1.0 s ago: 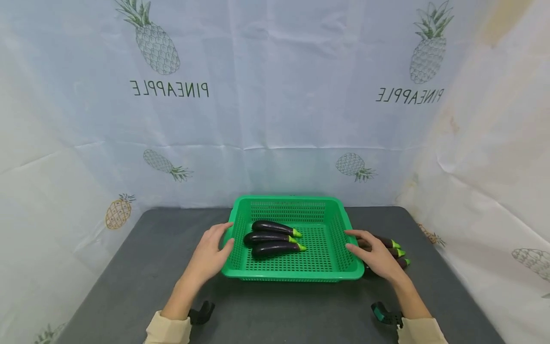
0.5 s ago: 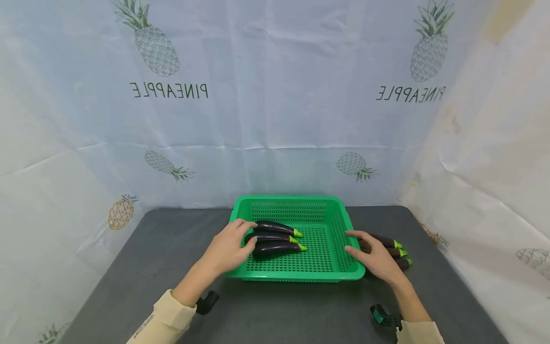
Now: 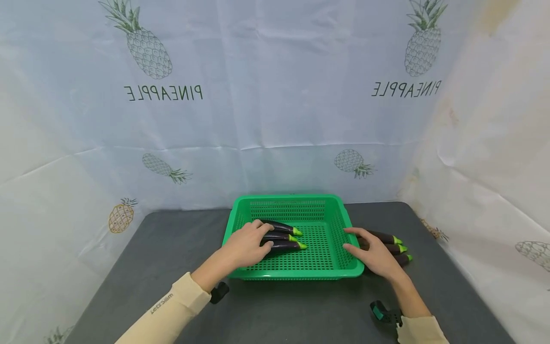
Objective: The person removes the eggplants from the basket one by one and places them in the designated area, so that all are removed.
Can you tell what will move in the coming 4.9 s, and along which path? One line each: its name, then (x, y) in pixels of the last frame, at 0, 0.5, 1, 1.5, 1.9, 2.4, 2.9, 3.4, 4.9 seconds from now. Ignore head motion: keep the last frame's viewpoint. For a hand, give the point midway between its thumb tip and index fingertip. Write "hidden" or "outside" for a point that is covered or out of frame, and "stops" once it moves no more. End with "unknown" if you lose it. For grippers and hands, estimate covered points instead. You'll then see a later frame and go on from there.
dark purple eggplant: (280, 247) (280, 247) (283, 245) (281, 249) (281, 244) (278, 239) (265, 228) (237, 219) (201, 237)
left hand: (273, 239) (284, 241) (279, 247) (279, 255) (278, 248) (274, 241) (256, 230) (228, 222) (194, 239)

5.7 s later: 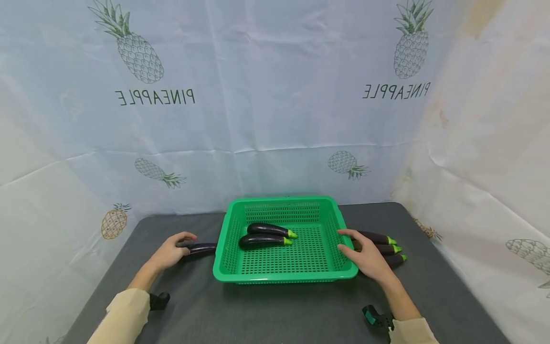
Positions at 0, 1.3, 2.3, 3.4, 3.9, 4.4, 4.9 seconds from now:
left hand: (190, 248) (225, 213) (269, 211) (275, 225) (278, 231) (277, 237) (279, 237)

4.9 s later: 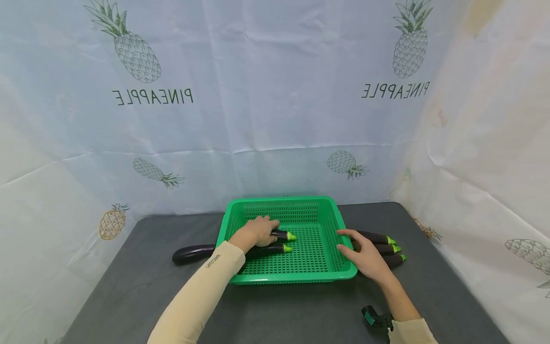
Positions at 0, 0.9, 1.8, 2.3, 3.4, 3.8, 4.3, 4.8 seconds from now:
dark purple eggplant: (276, 234) (274, 221) (247, 219) (223, 221) (192, 235) (186, 242) (189, 249) (196, 256)
left hand: (277, 237) (275, 222) (246, 222) (222, 224) (189, 241) (184, 248) (188, 255) (197, 261)

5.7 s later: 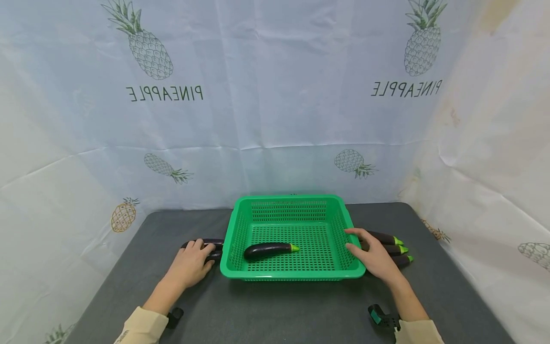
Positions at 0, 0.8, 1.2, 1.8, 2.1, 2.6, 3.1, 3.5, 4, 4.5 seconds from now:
left hand: (212, 259) (214, 241) (233, 235) (261, 241) (271, 243) (277, 246) (277, 249) (279, 255) (280, 253) (278, 246)

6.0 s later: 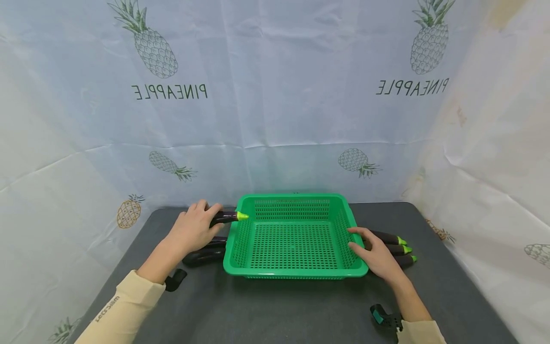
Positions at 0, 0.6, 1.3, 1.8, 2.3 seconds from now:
dark purple eggplant: (223, 217) (211, 218) (216, 222) (218, 225) (219, 231)
left hand: (220, 220) (209, 220) (217, 223) (219, 227) (220, 228)

